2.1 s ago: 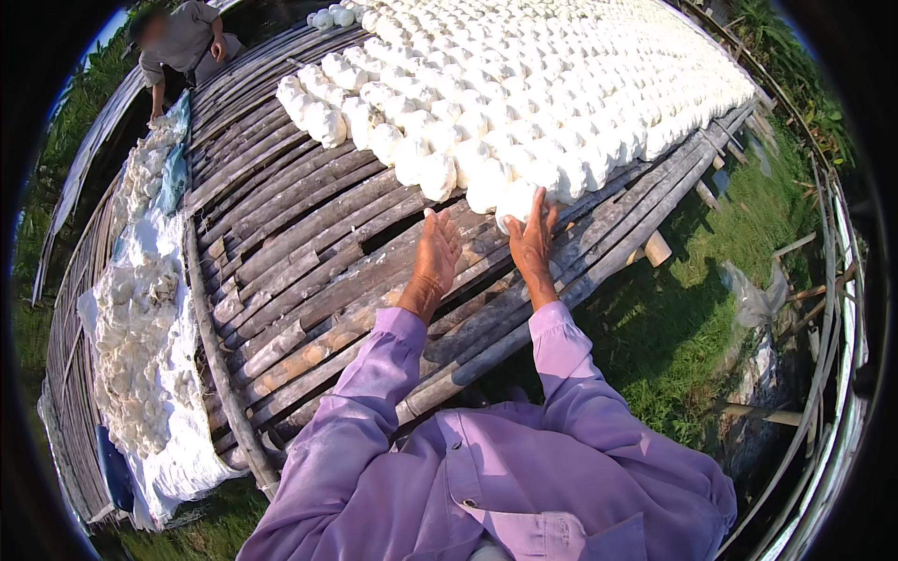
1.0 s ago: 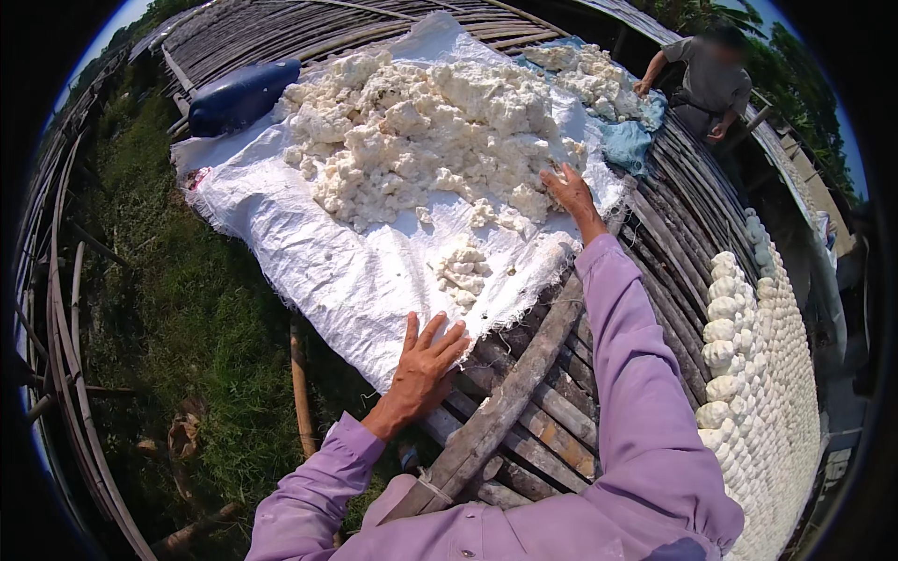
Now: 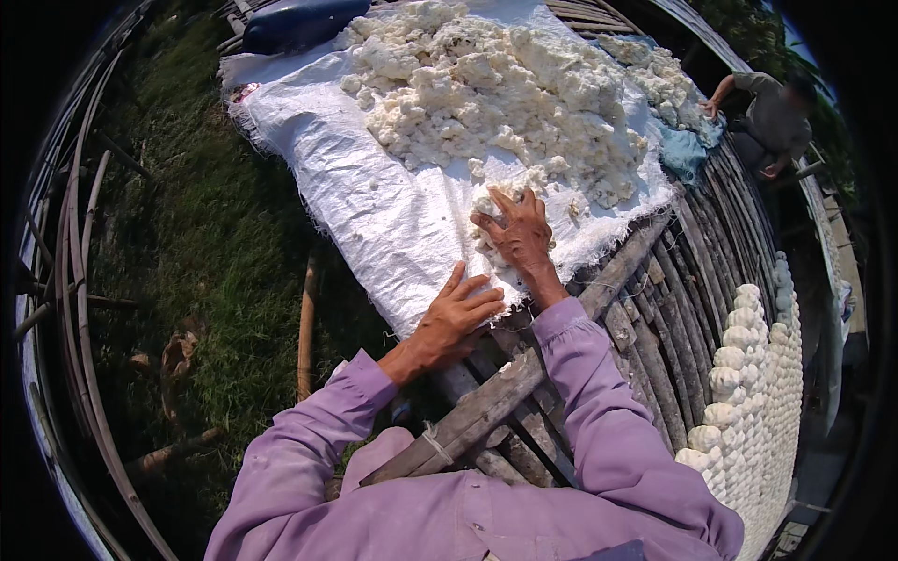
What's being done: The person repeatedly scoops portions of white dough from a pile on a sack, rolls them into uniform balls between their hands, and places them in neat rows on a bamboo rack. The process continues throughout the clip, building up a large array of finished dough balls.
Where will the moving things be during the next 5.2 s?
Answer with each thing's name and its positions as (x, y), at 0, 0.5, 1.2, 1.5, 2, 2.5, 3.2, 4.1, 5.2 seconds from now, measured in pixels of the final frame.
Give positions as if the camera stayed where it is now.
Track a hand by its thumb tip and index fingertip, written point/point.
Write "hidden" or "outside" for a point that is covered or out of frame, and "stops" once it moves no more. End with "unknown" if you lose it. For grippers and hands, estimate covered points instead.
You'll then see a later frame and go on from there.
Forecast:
white dough ball: (502, 217) (500, 168) (474, 174) (484, 183) (483, 172) (493, 182) (586, 243) (675, 440) (676, 471)
left hand: (480, 324)/(504, 305) (456, 156)/(466, 174) (438, 148)/(474, 158) (458, 153)/(488, 160) (434, 130)/(488, 134) (452, 138)/(509, 154) (529, 195)/(583, 212) (669, 404)/(681, 426) (667, 436)/(666, 443)
right hand: (475, 221)/(495, 192) (490, 147)/(508, 147) (495, 140)/(498, 139) (484, 135)/(489, 143) (505, 116)/(496, 124) (509, 134)/(505, 143) (634, 264)/(631, 219) (707, 440)/(696, 417) (701, 500)/(701, 461)

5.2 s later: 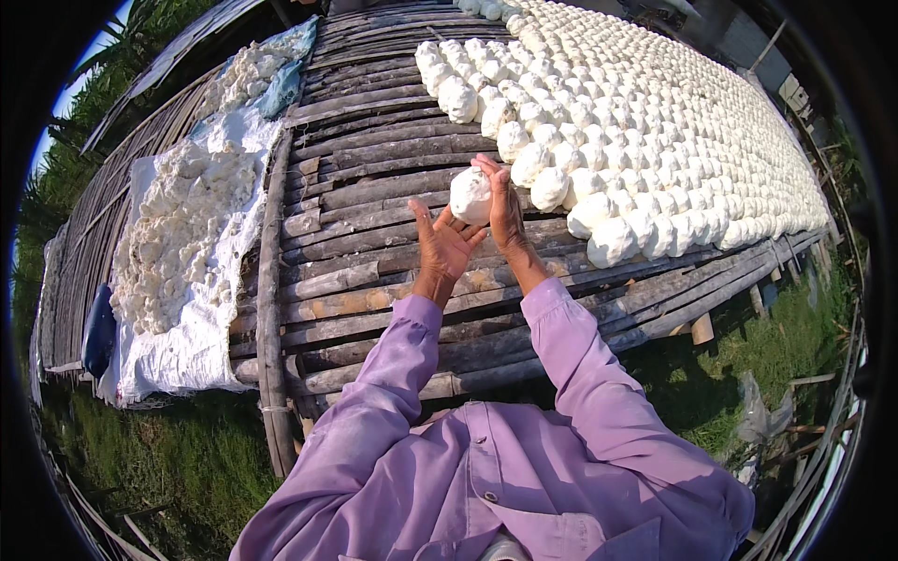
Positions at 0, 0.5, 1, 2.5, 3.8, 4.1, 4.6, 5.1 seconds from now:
white dough ball: (471, 196) (469, 199) (476, 199) (550, 193) hidden hidden hidden hidden
white dough ball: hidden hidden hidden hidden hidden (186, 290) (191, 265) (202, 288)
left hand: (406, 204)/(455, 198) (409, 193)/(454, 185) (411, 192)/(465, 181) (516, 192)/(535, 206) (252, 341)/(238, 320) stops
right hand: (505, 171)/(478, 161) (504, 162)/(475, 164) (504, 159)/(480, 163) (548, 219)/(558, 193) (165, 295)/(169, 269) (184, 312)/(184, 292) (179, 271)/(181, 252) (182, 296)/(183, 268)

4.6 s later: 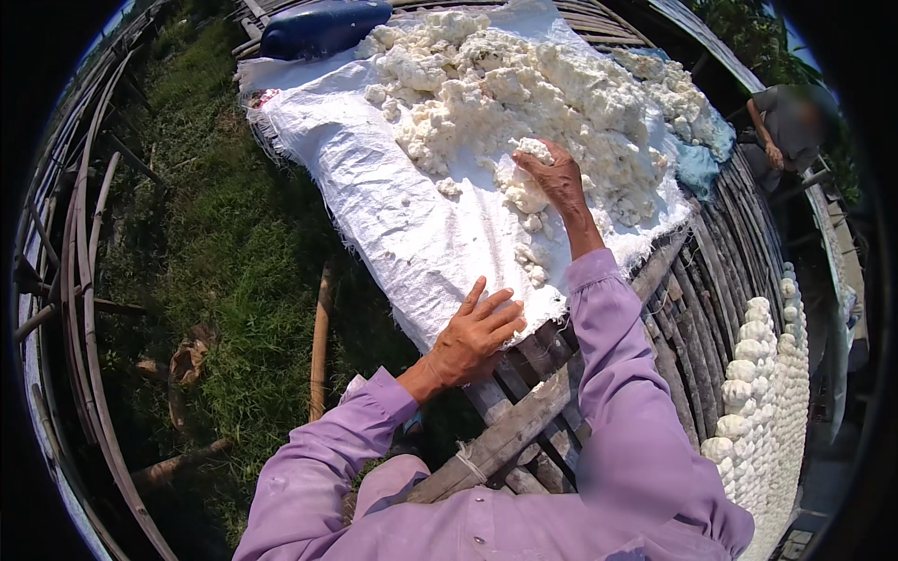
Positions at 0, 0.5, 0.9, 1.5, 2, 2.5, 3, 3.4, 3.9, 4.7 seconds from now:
white dough ball: (526, 171) (512, 209) (523, 214) (499, 192) (532, 229) (646, 326) (689, 422) (679, 449) (677, 469) (695, 499)
left hand: (497, 345)/(520, 324) (500, 343)/(520, 324) (508, 340)/(524, 307) (455, 150)/(509, 157) (494, 175)/(554, 192) (646, 279)/(665, 288) (686, 380)/(694, 386) (695, 416)/(697, 424) (695, 439)/(690, 450) (704, 476)/(698, 482)
right hand: (515, 158)/(532, 143) (493, 185)/(516, 158) (507, 190)/(517, 182) (516, 141)/(515, 148) (541, 196)/(542, 190) (676, 304)/(665, 295) (724, 418)/(714, 399) (732, 470)/(730, 449) (727, 501)/(729, 478) (715, 523)/(715, 494)

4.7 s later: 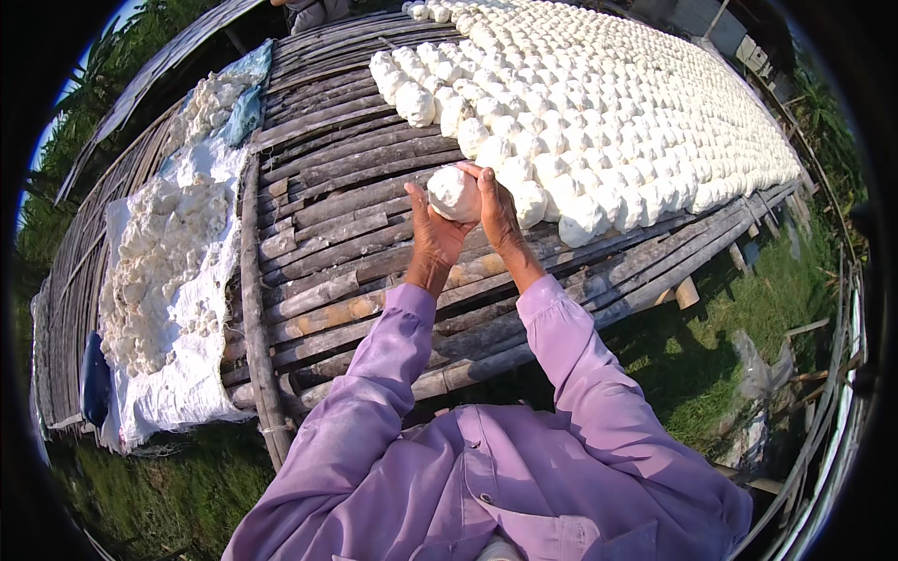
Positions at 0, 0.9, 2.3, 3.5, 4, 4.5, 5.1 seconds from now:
white dough ball: (455, 194) (526, 216) hidden hidden hidden hidden hidden
white dough ball: hidden hidden hidden (205, 258) (218, 238) (230, 249) (187, 306)
left hand: (403, 189)/(456, 181) (463, 200)/(508, 214) (258, 357)/(237, 334) (242, 360)/(234, 343) (239, 364)/(231, 344) (245, 362)/(236, 342) (158, 323)/(177, 295)
right hand: (493, 163)/(468, 160) (528, 207)/(537, 192) (176, 264)/(181, 243) (195, 275)/(197, 260) (206, 234)/(207, 227) (223, 257)/(222, 243) (141, 274)/(144, 265)

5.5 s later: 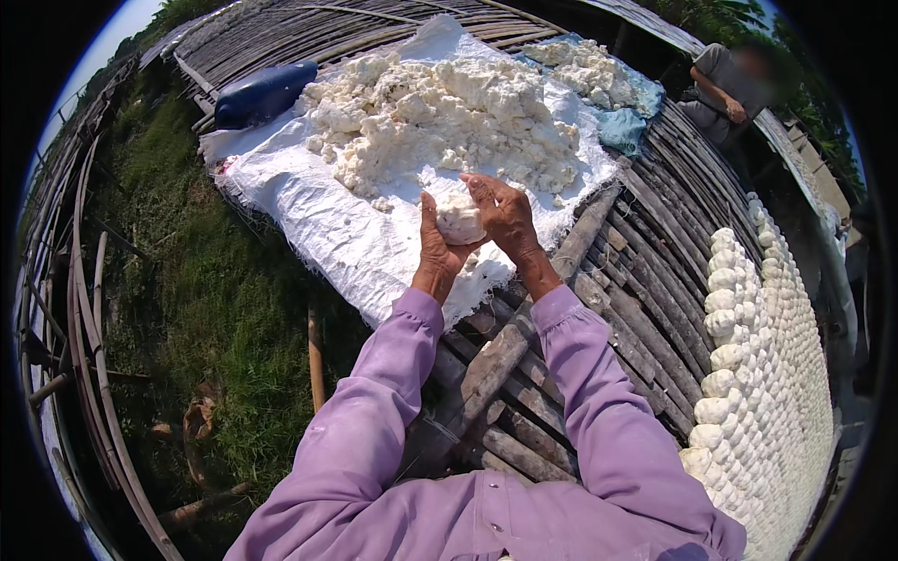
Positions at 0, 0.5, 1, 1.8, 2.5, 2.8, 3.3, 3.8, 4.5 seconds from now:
white dough ball: (459, 215) (542, 257) (633, 319) (688, 376) (678, 316) (709, 301) (687, 264) (713, 229) (707, 223)
left hand: (419, 193)/(461, 195) (500, 226)/(532, 224) (584, 282)/(615, 276) (659, 344)/(673, 336) (642, 277)/(663, 281) (652, 261)/(674, 270) (645, 231)/(663, 258) (626, 265)/(616, 233) unknown
right hand: (472, 181)/(465, 179) (566, 231)/(553, 216) (673, 325)/(654, 290) (715, 360)/(693, 331) (720, 303)/(688, 279) (730, 275)/(691, 264) (697, 247)/(680, 234) (723, 223)/(717, 217) (706, 210)/(721, 209)

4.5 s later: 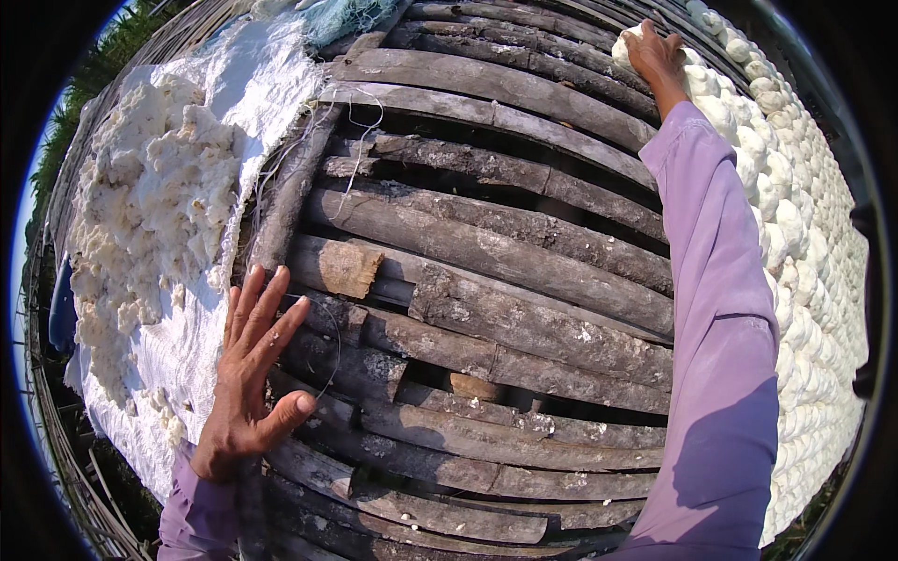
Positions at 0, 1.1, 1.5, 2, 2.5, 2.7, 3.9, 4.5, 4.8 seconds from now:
white dough ball: hidden hidden hidden (189, 265) (222, 258) (209, 242) (134, 476) (184, 538) outside
right hand: (622, 31)/(648, 20) (156, 213)/(181, 144) (184, 216)/(210, 162) (183, 288)/(183, 243) (215, 279)/(208, 241) (177, 251)/(193, 215) (106, 470)/(108, 445) outside/(147, 522) outside/(194, 550)

